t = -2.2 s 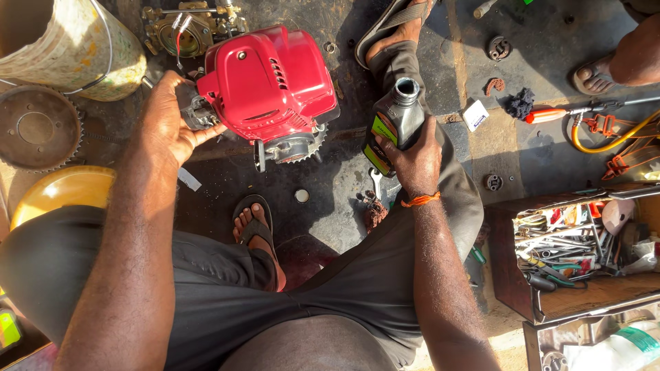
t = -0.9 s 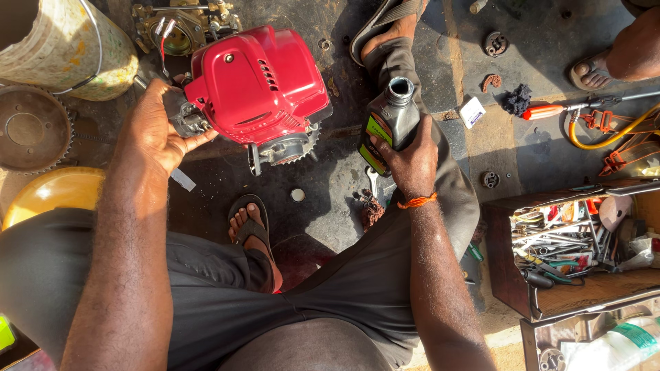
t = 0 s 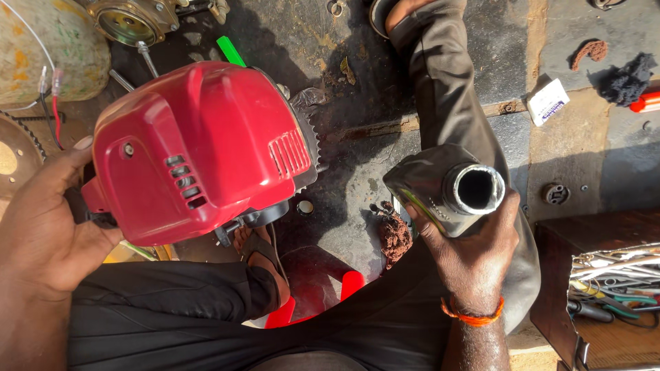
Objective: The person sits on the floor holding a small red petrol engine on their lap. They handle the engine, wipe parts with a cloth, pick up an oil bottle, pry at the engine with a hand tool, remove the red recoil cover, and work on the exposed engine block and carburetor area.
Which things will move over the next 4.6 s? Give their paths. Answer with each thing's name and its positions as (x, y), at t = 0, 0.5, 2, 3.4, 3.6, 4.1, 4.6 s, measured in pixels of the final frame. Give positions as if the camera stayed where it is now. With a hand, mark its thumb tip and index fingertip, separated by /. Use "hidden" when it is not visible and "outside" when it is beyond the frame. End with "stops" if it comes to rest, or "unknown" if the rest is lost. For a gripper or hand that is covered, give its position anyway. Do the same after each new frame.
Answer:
red petrol engine: (201, 153) (211, 126) (259, 87) (284, 84) stops
black oil bottle with green label: (438, 191) (441, 176) (399, 107) (405, 114) stops
left hand: (77, 148)/(106, 141) (105, 124)/(134, 117) (156, 99)/(190, 77) (179, 101)/(201, 80) (181, 102)/(204, 80) (180, 104)/(208, 82) (181, 105)/(210, 85)
right hand: (413, 211)/(474, 189) (415, 199)/(479, 166) (404, 137)/(409, 79) (422, 139)/(415, 81) (424, 140)/(416, 83) stops

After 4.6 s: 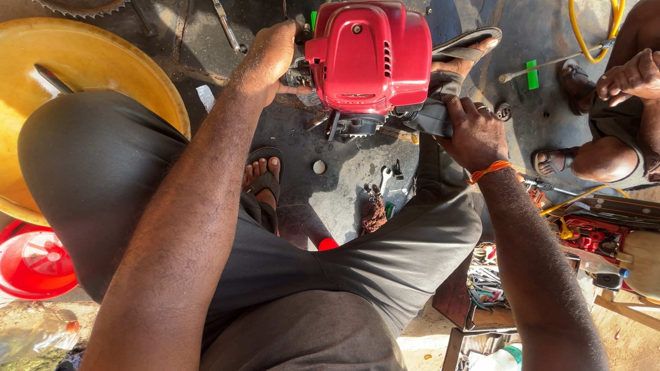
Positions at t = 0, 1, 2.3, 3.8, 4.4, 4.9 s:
red petrol engine: (370, 63) (370, 62) (351, 66) (315, 67) (330, 68) (348, 65)
black oil bottle with green label: (431, 117) (431, 117) (410, 141) (468, 189) (453, 191) (491, 179)
left hand: (293, 30)/(299, 32) (293, 30)/(302, 32) (286, 15)/(296, 27) (279, 13)/(276, 24) (296, 7)/(293, 22) (312, 2)/(307, 15)
right hand: (434, 140)/(448, 99) (435, 139)/(447, 99) (394, 149)/(425, 142) (455, 191)/(493, 190) (434, 197)/(468, 200) (469, 100)/(435, 91)

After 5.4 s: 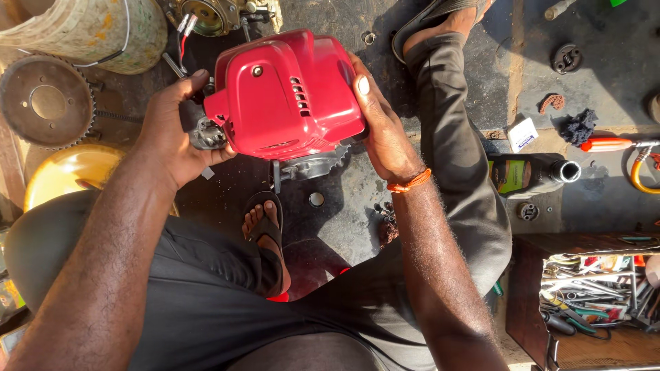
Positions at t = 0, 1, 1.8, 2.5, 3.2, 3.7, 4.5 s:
red petrol engine: (289, 101) (278, 97) (309, 73) (311, 60) (325, 112) (309, 123) (306, 118)
left hand: (192, 76)/(214, 80) (190, 85)/(212, 88) (227, 65)/(261, 75) (239, 51)/(269, 51) (222, 82)/(253, 94) (214, 94)/(235, 103) (212, 89)/(231, 102)
right hand: (367, 80)/(347, 54) (344, 96)/(349, 44) (352, 28)/(329, 17) (355, 30)/(338, 19) (422, 122)/(390, 88) (398, 142)/(372, 91) (415, 130)/(406, 121)

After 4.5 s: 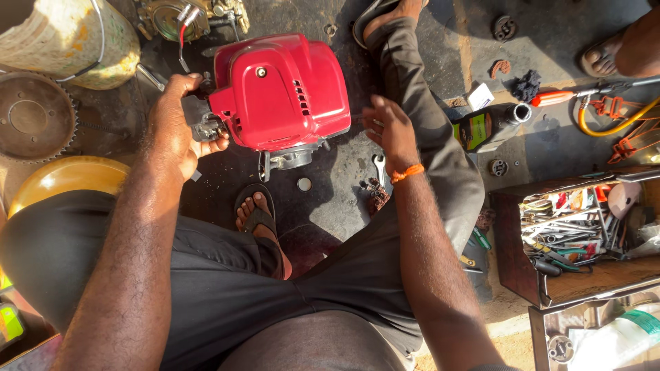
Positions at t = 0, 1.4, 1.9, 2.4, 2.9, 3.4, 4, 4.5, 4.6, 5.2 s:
red petrol engine: (283, 97) (292, 88) (288, 88) (274, 95) (288, 89) (288, 90) (276, 94) (263, 95) (264, 97) (257, 102)
round oil bottle cap: (304, 183) (304, 183) (304, 183) (304, 183) (304, 183) (363, 181) (471, 178) (529, 111) (522, 112) (520, 111)
left hand: (192, 75)/(210, 89) (205, 69)/(223, 79) (205, 70)/(220, 83) (194, 71)/(209, 79) (200, 68)/(217, 84) (201, 70)/(219, 89) (193, 72)/(210, 80) (181, 75)/(201, 79) (181, 75)/(202, 80) (168, 80)/(196, 82)
right hand: (382, 102)/(374, 98) (334, 195)/(346, 171) (331, 197)/(342, 171) (328, 199)/(340, 173) (320, 207)/(328, 183) (296, 182)/(294, 175) (453, 180)/(480, 160) (518, 125)/(533, 96) (513, 124)/(524, 95) (501, 107)/(532, 118)

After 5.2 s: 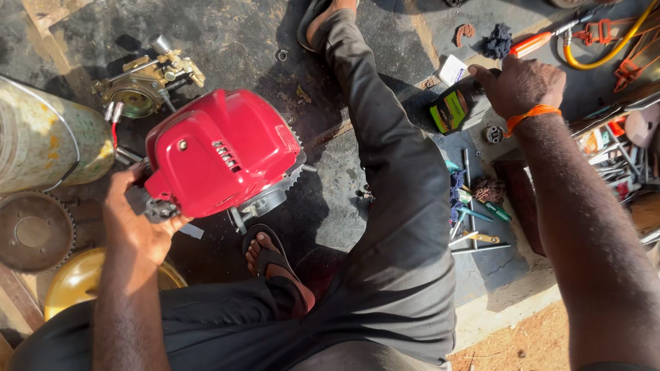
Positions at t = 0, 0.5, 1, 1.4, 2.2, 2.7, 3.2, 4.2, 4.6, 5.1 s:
round oil bottle cap: (493, 75) (482, 91) (491, 94) (492, 88) (489, 82) stops
left hand: (130, 169)/(158, 160) (119, 182)/(140, 171) (119, 183)/(139, 173) (126, 179)/(144, 173) (130, 176)/(151, 167) (135, 178)/(152, 169) (137, 171)/(161, 163) (118, 181)/(155, 167) (127, 161)/(161, 153) (99, 149)/(139, 148)
right hand: (471, 77)/(510, 77) (486, 107)/(485, 78) (473, 105)/(504, 91) (477, 98)/(505, 97) (471, 92)/(508, 80) (482, 92)/(514, 70) (495, 82)/(531, 62) (386, 170)/(393, 156) (390, 152)/(397, 145) (448, 185)/(456, 175)

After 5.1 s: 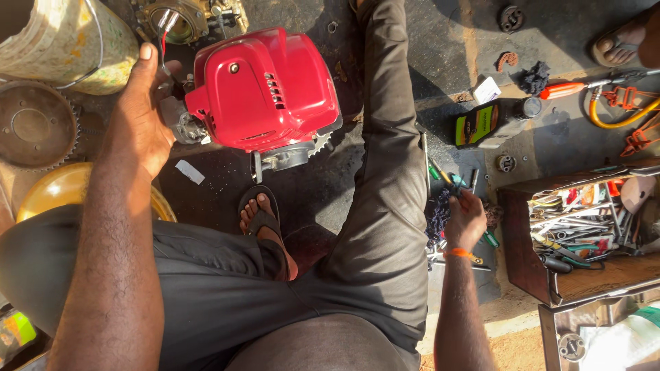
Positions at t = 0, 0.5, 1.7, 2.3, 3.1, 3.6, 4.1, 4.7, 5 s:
dark blue cloth: (440, 213) (456, 200) (406, 203) (389, 215) (393, 252) (397, 284) (374, 241) (391, 266) (385, 256)
left hand: (142, 52)/(177, 68) (114, 32)/(146, 49) (398, 197)/(389, 179) (376, 218)/(380, 193) (380, 241)/(373, 240) (381, 266)/(374, 255) (365, 245)/(367, 224) (378, 256)/(378, 238) (377, 246)/(368, 248)
right hand: (452, 198)/(462, 190) (444, 212)/(452, 208) (382, 232)/(409, 210) (392, 225)/(398, 203) (395, 251)/(391, 229) (401, 258)/(392, 257) (379, 253)/(377, 238) (401, 250)/(383, 237) (389, 267)/(398, 239)

